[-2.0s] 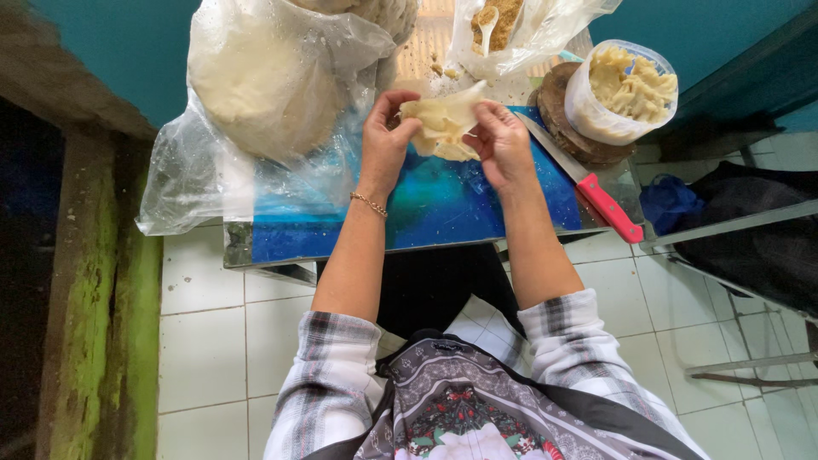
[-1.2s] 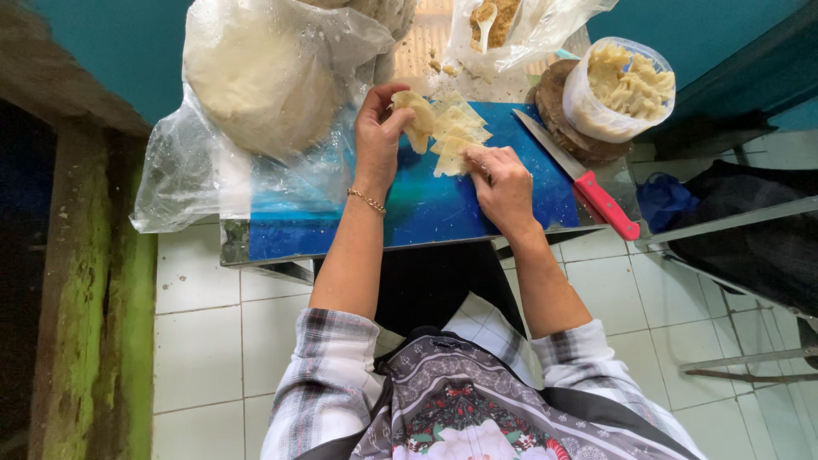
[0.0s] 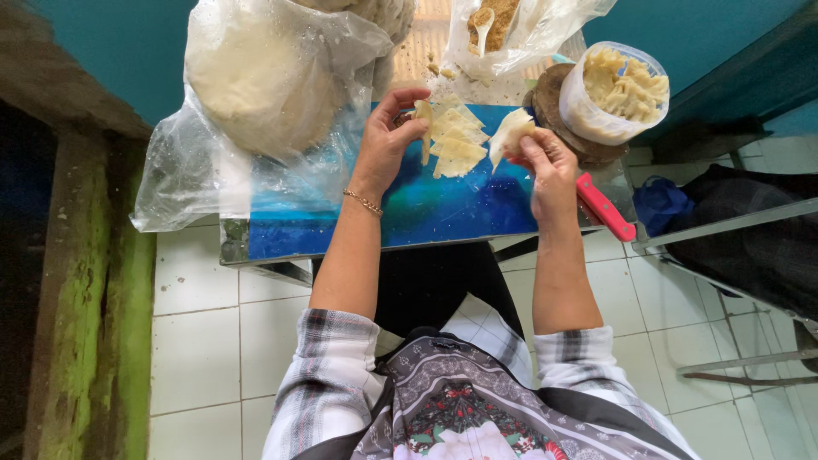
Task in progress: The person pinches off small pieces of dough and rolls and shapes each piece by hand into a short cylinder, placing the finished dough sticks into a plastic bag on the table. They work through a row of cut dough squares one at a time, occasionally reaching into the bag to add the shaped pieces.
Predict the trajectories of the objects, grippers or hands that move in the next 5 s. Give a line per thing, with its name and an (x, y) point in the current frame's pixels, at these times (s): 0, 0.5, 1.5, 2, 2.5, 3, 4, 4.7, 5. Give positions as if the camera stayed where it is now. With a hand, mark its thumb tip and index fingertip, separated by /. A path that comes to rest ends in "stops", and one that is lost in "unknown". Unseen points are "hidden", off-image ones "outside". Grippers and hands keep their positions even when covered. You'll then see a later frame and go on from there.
stack of dough wrappers: (423, 125) (427, 126) (433, 125) (439, 127) (440, 135) (439, 137) (417, 125) (417, 126) (423, 130)
torn dough wrapper: (509, 134) (533, 153) stops
left hand: (424, 124)/(427, 94) (428, 127)/(431, 96) (428, 129)/(429, 92) (432, 144)/(438, 95) (437, 131)/(439, 100) (448, 145)/(447, 110) (414, 125)/(411, 89) (415, 126)/(412, 90) (420, 129)/(420, 92)
right hand: (525, 142)/(519, 133) (537, 140)/(552, 116) (441, 143)/(445, 136) (441, 147)/(449, 135) (453, 137)/(449, 131) (454, 140)/(452, 136) (467, 190)/(459, 171) (481, 169)/(484, 167) (467, 176)/(471, 163)

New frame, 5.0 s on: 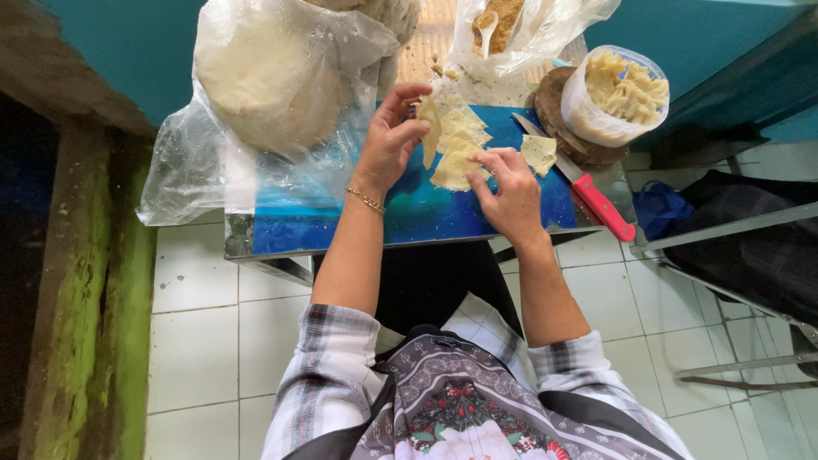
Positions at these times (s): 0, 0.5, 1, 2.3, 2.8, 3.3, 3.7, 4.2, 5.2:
stack of dough wrappers: (428, 128) (446, 144) (453, 189) (433, 231) (408, 225) (436, 217) (445, 225) (404, 219) (416, 220)
square dough wrapper: hidden hidden hidden (463, 223) (449, 190) (458, 186) stops
square dough wrapper: hidden hidden hidden hidden hidden hidden hidden (510, 184) (457, 202)
left hand: (425, 127)/(426, 91) (446, 132)/(449, 108) (454, 173)/(448, 154) (431, 228)/(425, 220) (400, 221)/(394, 213) (437, 224)/(429, 216) (447, 234)/(440, 223) (395, 217)/(388, 212) (408, 218)/(401, 211)
right hand: (470, 174)/(475, 161) (460, 146)/(455, 141) (461, 185)/(465, 174) (479, 214)/(477, 208) (460, 201)/(463, 187) (445, 236)/(453, 216) (459, 237)/(458, 227) (527, 186)/(524, 177) (472, 201)/(482, 198)

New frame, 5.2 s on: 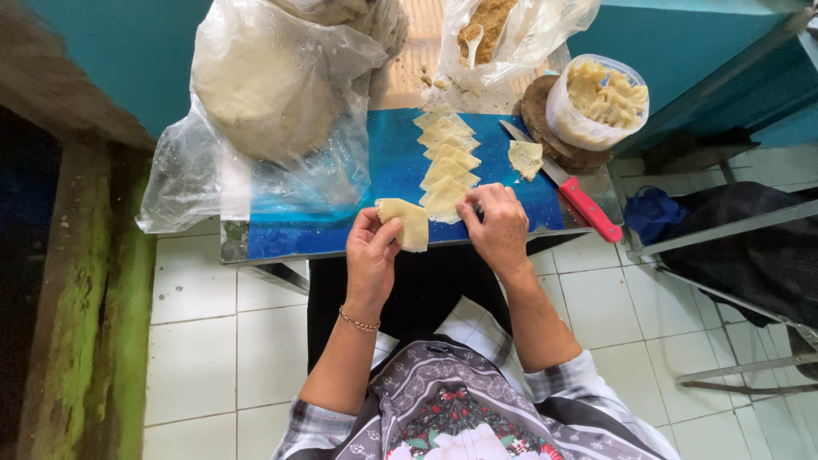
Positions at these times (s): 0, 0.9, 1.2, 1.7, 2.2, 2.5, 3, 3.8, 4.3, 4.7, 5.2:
stack of dough wrappers: (404, 222) (405, 226) (406, 226) (414, 226) (430, 208) (381, 122) (378, 97) stops
left hand: (395, 220)/(389, 213) (396, 221)/(389, 214) (396, 223)/(389, 214) (404, 223)/(399, 215) (425, 201)/(432, 179) (396, 158)/(372, 116) (412, 174)/(415, 156) (420, 160)/(421, 146) (424, 161)/(425, 147) stops
right hand: (457, 203)/(467, 200) (452, 230)/(462, 217) (458, 211)/(463, 206) (462, 219)/(464, 210) (433, 202)/(429, 184) (381, 109)/(384, 96) (503, 6)/(505, 3) (586, 120)/(605, 104) (585, 106)/(613, 92) (631, 64)/(633, 76) (612, 89)/(617, 91)

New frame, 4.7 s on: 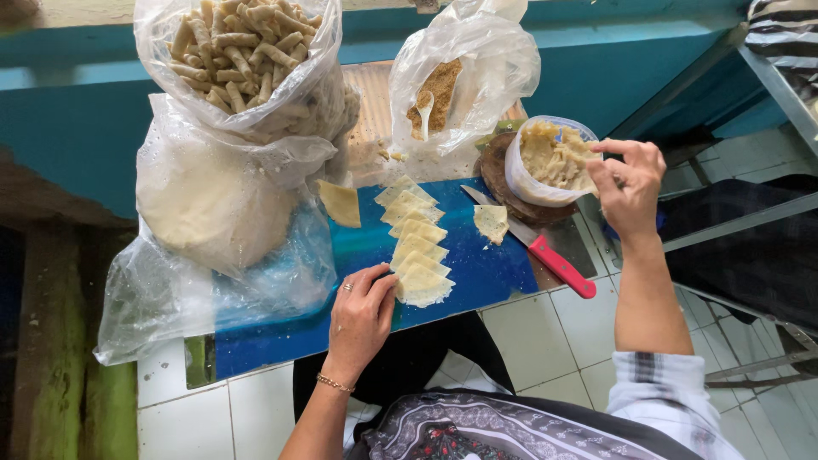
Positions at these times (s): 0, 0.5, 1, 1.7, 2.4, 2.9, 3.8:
left hand: (391, 291)/(391, 278) (390, 296)/(392, 282) (396, 300)/(398, 285) (398, 296)/(394, 288) (391, 264)/(394, 252) (389, 245)/(391, 222) (388, 237)/(390, 230)
right hand: (585, 166)/(589, 173) (570, 186)/(576, 185) (448, 267)/(405, 261) (444, 227)/(399, 233) (450, 212)/(398, 216) (470, 214)/(424, 218) (429, 192)/(407, 177)

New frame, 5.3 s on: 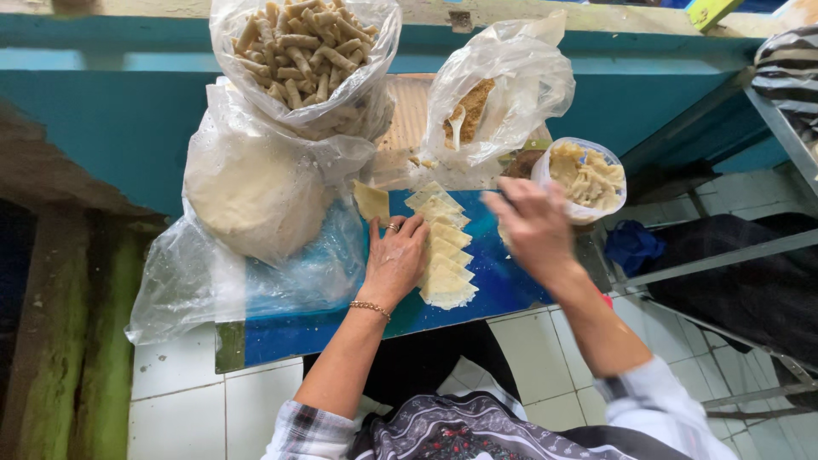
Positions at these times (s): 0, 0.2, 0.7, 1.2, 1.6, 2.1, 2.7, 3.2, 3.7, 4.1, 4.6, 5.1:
white plastic spoon: (456, 123) (456, 123) (456, 123) (456, 123) (456, 123) (456, 123) (457, 124) (458, 124) (451, 125) (464, 122) (471, 129) (465, 287)
left hand: (419, 249)/(425, 230) (419, 247)/(425, 227) (417, 244)/(422, 224) (418, 246)/(422, 228) (418, 247)/(423, 229) (431, 260)/(425, 230) (429, 261)/(432, 231) (429, 299)/(433, 280) (419, 285)/(418, 272) (424, 291)/(424, 280) (422, 292)/(423, 281) (437, 305)/(444, 286)
right hand: (515, 216)/(497, 199) (452, 216)/(433, 192) (450, 201)/(428, 183) (457, 212)/(425, 199) (457, 229)/(428, 213) (476, 250)/(455, 232) (498, 308)/(477, 299) (453, 127)/(467, 125) (465, 120)/(458, 117) (479, 121)/(475, 121) (489, 129)/(484, 128) (486, 286)/(480, 278)

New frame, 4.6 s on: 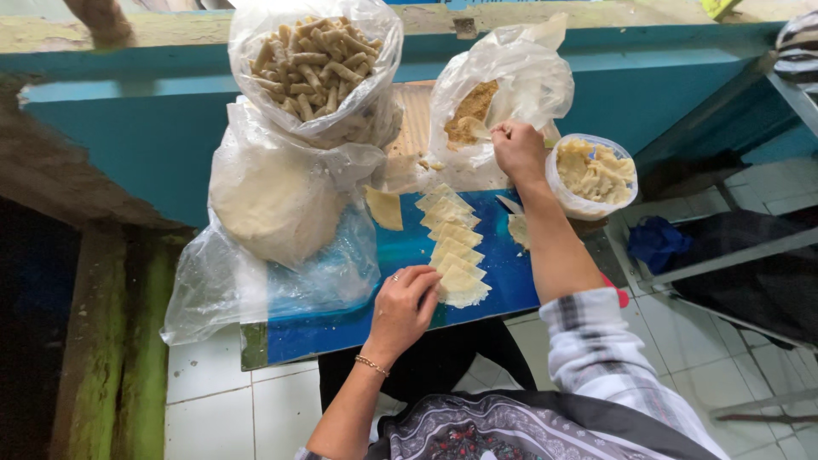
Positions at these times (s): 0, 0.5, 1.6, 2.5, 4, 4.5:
square dough wrapper: (463, 291) (463, 291) (463, 291) (465, 297) (462, 306) (466, 310)
white plastic spoon: (479, 130) (479, 283) (496, 119) (487, 117) stops
left hand: (435, 289)/(436, 278) (450, 301)/(456, 283) (445, 296)/(432, 289) (451, 298)/(443, 297) (464, 316)/(464, 310) (466, 327)/(467, 314)
right hand: (496, 130)/(492, 129) (499, 282)/(493, 274) (520, 126)/(517, 119) (490, 297)/(495, 289) (471, 313)/(474, 307) (478, 315)/(478, 309)

